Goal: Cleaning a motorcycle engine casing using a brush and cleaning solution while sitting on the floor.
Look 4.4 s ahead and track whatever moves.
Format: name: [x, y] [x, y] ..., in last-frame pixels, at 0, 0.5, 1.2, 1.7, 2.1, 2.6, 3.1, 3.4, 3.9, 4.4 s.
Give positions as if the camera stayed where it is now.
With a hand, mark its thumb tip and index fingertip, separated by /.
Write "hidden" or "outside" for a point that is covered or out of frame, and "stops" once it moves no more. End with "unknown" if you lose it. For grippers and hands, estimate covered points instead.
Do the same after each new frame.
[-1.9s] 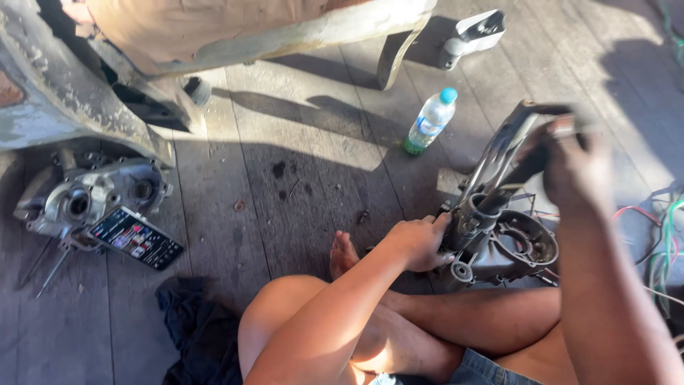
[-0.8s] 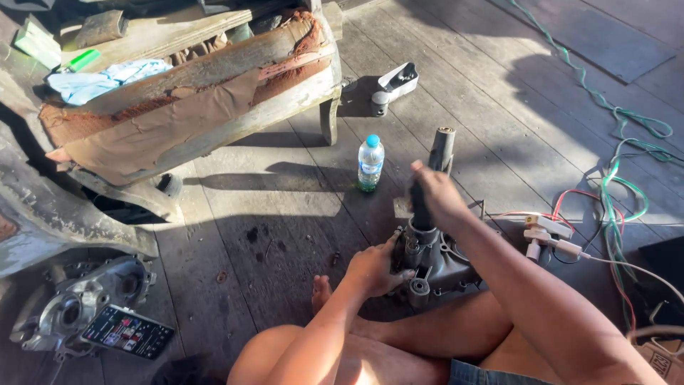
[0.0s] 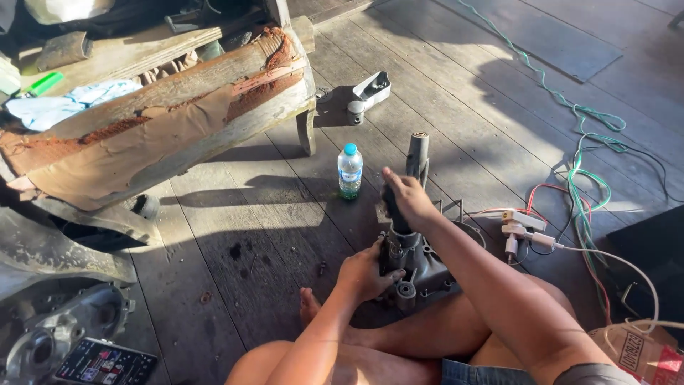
long dark flat hand tool: [395, 205] [399, 204] [412, 202] [408, 211] [404, 205] [407, 204] [414, 202] [412, 200] [417, 197] [413, 192]
right hand: [381, 166]/[383, 194] [383, 163]/[385, 192] [416, 157]/[410, 180] [412, 179]/[406, 198] [404, 163]/[393, 190] [403, 164]/[395, 188] [423, 154]/[404, 175] [420, 150]/[400, 168] [432, 135]/[407, 158] [420, 129]/[406, 152]

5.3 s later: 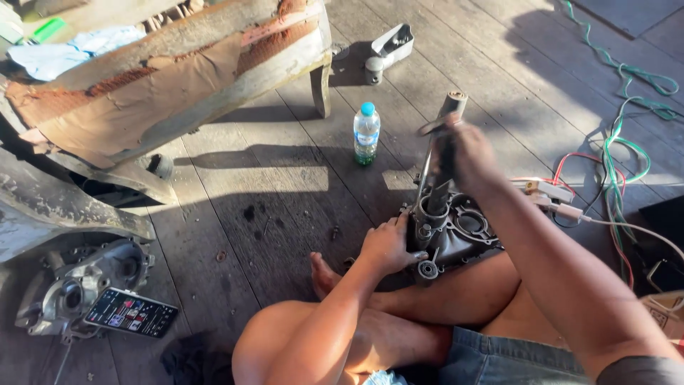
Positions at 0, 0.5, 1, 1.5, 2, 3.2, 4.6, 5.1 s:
long dark flat hand tool: [444, 171] [438, 174] [431, 173] [432, 173] [491, 193] [460, 170] [436, 174] [436, 179]
right hand: [452, 109]/[432, 138] [430, 126]/[427, 143] [424, 123]/[412, 147] [419, 123]/[414, 151] [539, 162]/[550, 151] [479, 118]/[481, 111] [435, 117]/[436, 130] [434, 135]/[434, 147]

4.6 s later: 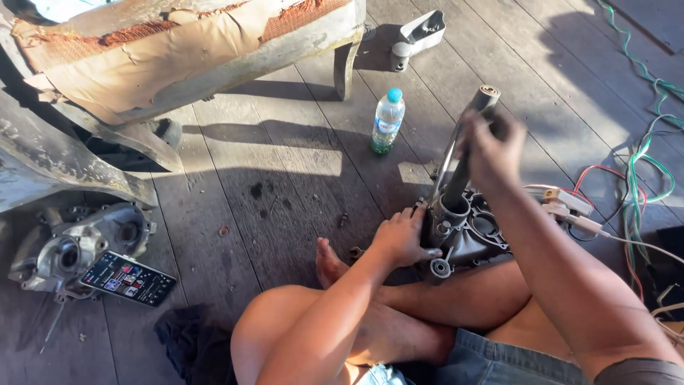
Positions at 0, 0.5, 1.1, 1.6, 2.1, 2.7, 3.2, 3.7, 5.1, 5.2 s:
long dark flat hand tool: [464, 169] [463, 174] [472, 172] [471, 167] [558, 221] [507, 211] [512, 200] [507, 195] [498, 199] [506, 197]
right hand: [471, 109]/[470, 123] [466, 128]/[464, 141] [503, 114]/[497, 130] [481, 133]/[488, 132] [621, 199]/[628, 179] [510, 202]/[515, 192] [525, 186]/[523, 178] [522, 164]/[520, 172] [510, 163]/[514, 177] [521, 159]/[521, 172]

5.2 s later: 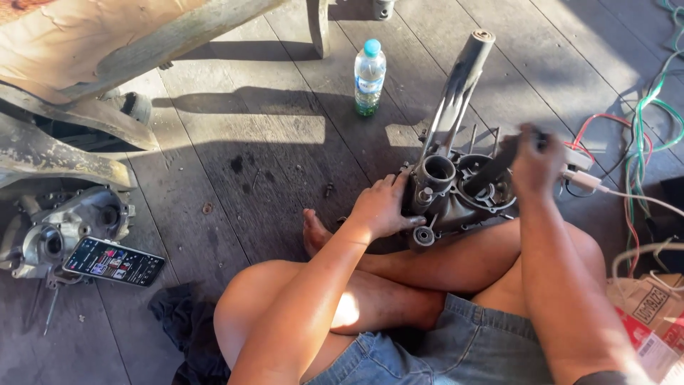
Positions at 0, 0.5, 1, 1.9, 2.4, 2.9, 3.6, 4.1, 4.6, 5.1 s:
long dark flat hand tool: [498, 165] [502, 170] [483, 171] [480, 175] [481, 172] [481, 171] [483, 171] [488, 172] [484, 173] [480, 175]
left hand: [423, 220]/[405, 172] [423, 223]/[404, 173] [420, 222]/[404, 174] [421, 222]/[403, 174] [422, 223]/[402, 175] [419, 223]/[401, 176] [418, 220]/[401, 173] [418, 223]/[400, 175] [415, 222]/[401, 173] [405, 235]/[403, 170]
right hand: [515, 122]/[515, 137] [522, 133]/[520, 141] [481, 142]/[486, 154] [470, 155]/[482, 155] [471, 154]/[480, 155] [476, 156]/[477, 152] [480, 143]/[485, 149] [498, 150]/[503, 141] [493, 149]/[501, 139] [480, 160]/[487, 155]

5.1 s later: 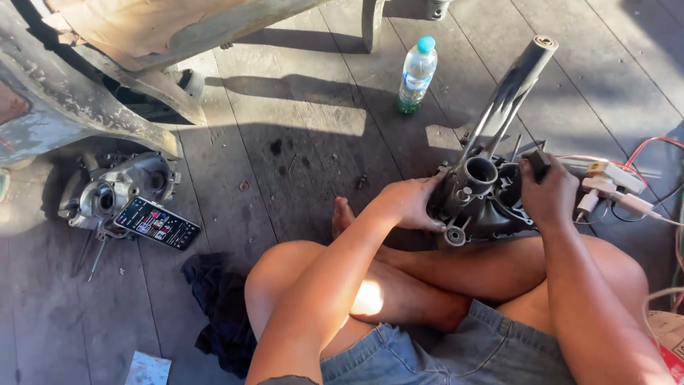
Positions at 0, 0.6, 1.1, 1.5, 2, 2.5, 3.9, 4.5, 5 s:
left hand: [438, 232]/[443, 167] [434, 227]/[446, 171] [441, 229]/[440, 175] [442, 232]/[439, 176] [443, 240]/[436, 183] stops
right hand: [526, 164]/[534, 160] [535, 163]/[542, 153] [534, 159]/[541, 150] [533, 157]/[538, 151] [529, 160]/[538, 159] [532, 159]/[537, 165] [553, 163]/[558, 162] [542, 168]/[550, 164] [544, 164]/[553, 161]

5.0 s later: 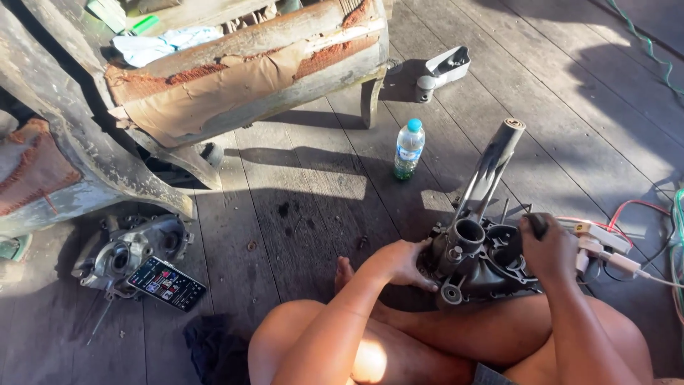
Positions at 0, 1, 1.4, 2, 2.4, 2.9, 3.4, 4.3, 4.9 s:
right hand: [524, 222]/[533, 220] [529, 219]/[535, 217] [532, 223]/[536, 220] [520, 226]/[528, 222] [509, 222]/[523, 226] [512, 224]/[520, 222] [528, 218]/[534, 224] [510, 219]/[520, 229] [521, 223]/[526, 223]

